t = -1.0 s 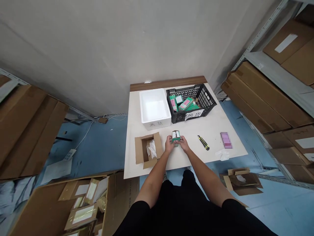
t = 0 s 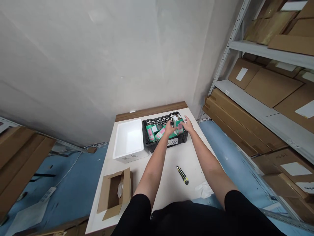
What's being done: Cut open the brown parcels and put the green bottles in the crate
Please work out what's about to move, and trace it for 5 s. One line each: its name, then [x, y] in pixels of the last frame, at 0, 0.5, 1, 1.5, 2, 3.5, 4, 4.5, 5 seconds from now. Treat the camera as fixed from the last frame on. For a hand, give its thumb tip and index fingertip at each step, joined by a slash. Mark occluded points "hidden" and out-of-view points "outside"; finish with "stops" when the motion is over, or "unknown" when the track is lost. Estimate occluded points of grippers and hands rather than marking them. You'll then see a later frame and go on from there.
open cardboard box with white padding: [116, 193] [116, 193] [122, 195] [135, 184] [141, 183] outside outside stops
left hand: [176, 127]/[172, 121] [156, 137]/[154, 132] [110, 182]/[108, 185] [119, 208]/[120, 203] [127, 214]/[128, 209] outside [238, 230]/[238, 229] [136, 205]/[139, 204] outside
right hand: [180, 122]/[182, 116] [160, 137]/[161, 130] [115, 183]/[114, 173] [128, 210]/[129, 198] [136, 209]/[134, 208] outside outside/[248, 222] [149, 200]/[145, 190] outside/[61, 232]

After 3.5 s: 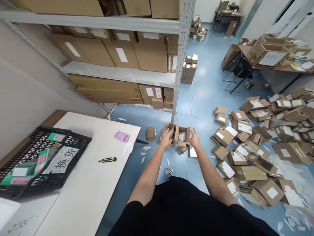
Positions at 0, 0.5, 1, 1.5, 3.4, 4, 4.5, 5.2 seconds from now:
brown parcel with shiny tape: hidden hidden hidden hidden outside outside outside [67, 218]
left hand: [172, 140]/[172, 130] [135, 147]/[136, 147] outside outside outside outside outside [73, 234]/[78, 228]
right hand: [188, 136]/[188, 130] [145, 143]/[141, 138] [69, 223]/[55, 225] outside outside outside outside [89, 207]/[85, 209]

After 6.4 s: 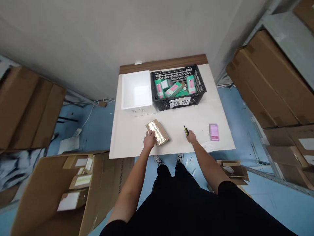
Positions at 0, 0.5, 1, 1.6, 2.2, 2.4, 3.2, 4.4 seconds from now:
yellow and black utility knife: [186, 132] [158, 128] [156, 128] [156, 129] [156, 130] [157, 131] [166, 144] [168, 125]
left hand: [155, 138]/[154, 130] [158, 139]/[152, 126] [159, 139]/[154, 127] [157, 140]/[155, 127] [157, 141]/[154, 127] [156, 140]/[154, 127] [156, 140]/[153, 127] [161, 141]/[163, 134]
right hand: [186, 136]/[188, 133] [160, 131]/[158, 124] [158, 132]/[156, 125] [158, 132]/[156, 125] [157, 133]/[156, 126] [157, 136]/[156, 127] [168, 150]/[165, 143] [166, 129]/[169, 122]

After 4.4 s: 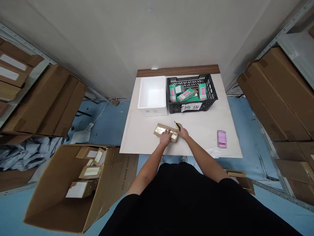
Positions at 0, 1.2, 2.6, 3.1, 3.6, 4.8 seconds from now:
yellow and black utility knife: [178, 127] [181, 139] [171, 127] [176, 123] [177, 134] [185, 136]
left hand: [170, 140]/[172, 134] [171, 141]/[172, 133] [157, 139]/[161, 131] [167, 140]/[163, 129] [167, 136]/[168, 129] [173, 135]/[170, 129]
right hand: [176, 130]/[178, 124] [180, 141]/[180, 137] [165, 130]/[172, 125] [170, 129]/[177, 122] [176, 134]/[178, 130] [182, 137]/[186, 133]

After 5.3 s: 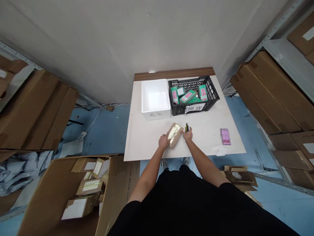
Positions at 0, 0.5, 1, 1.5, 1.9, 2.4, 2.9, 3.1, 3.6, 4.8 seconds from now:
brown parcel with shiny tape: [174, 135] [169, 134] [168, 134] [158, 135] [163, 133] [164, 133] [165, 133] [164, 132] [165, 132] [172, 132]
yellow and black utility knife: [187, 128] [178, 131] [178, 135] [165, 136] [168, 129] [163, 128] [164, 130] [166, 132] [173, 137] [183, 123]
left hand: [170, 139]/[168, 133] [165, 139]/[163, 133] [165, 141]/[163, 133] [157, 138]/[151, 130] [165, 142]/[160, 129] [168, 141]/[161, 130] [168, 141]/[161, 130] [168, 141]/[161, 130] [168, 140]/[161, 130] [177, 138]/[176, 131]
right hand: [180, 130]/[187, 126] [176, 131]/[177, 132] [175, 133]/[175, 136] [163, 135]/[163, 136] [166, 132]/[166, 130] [164, 131]/[162, 125] [165, 132]/[163, 127] [167, 136]/[164, 129] [176, 143]/[172, 138] [179, 128]/[184, 121]

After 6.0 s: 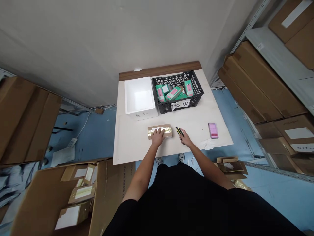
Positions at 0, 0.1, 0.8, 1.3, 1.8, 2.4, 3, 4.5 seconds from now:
brown parcel with shiny tape: [160, 132] [160, 132] [158, 132] [157, 131] [156, 131] [157, 130] [157, 132] [152, 135]
yellow and black utility knife: [180, 132] [176, 132] [164, 119] [169, 125] [173, 131] [174, 137] [188, 131] [186, 136]
left hand: [165, 136]/[164, 130] [164, 134]/[163, 129] [151, 141]/[156, 134] [160, 140]/[159, 130] [162, 137]/[162, 129] [162, 136]/[162, 129] [165, 137]/[162, 130] [148, 136]/[148, 134]
right hand: [178, 134]/[179, 129] [173, 134]/[178, 128] [161, 123]/[168, 117] [165, 130]/[172, 122] [172, 131]/[173, 128] [173, 139]/[173, 135] [187, 133]/[188, 132] [151, 135]/[160, 126]

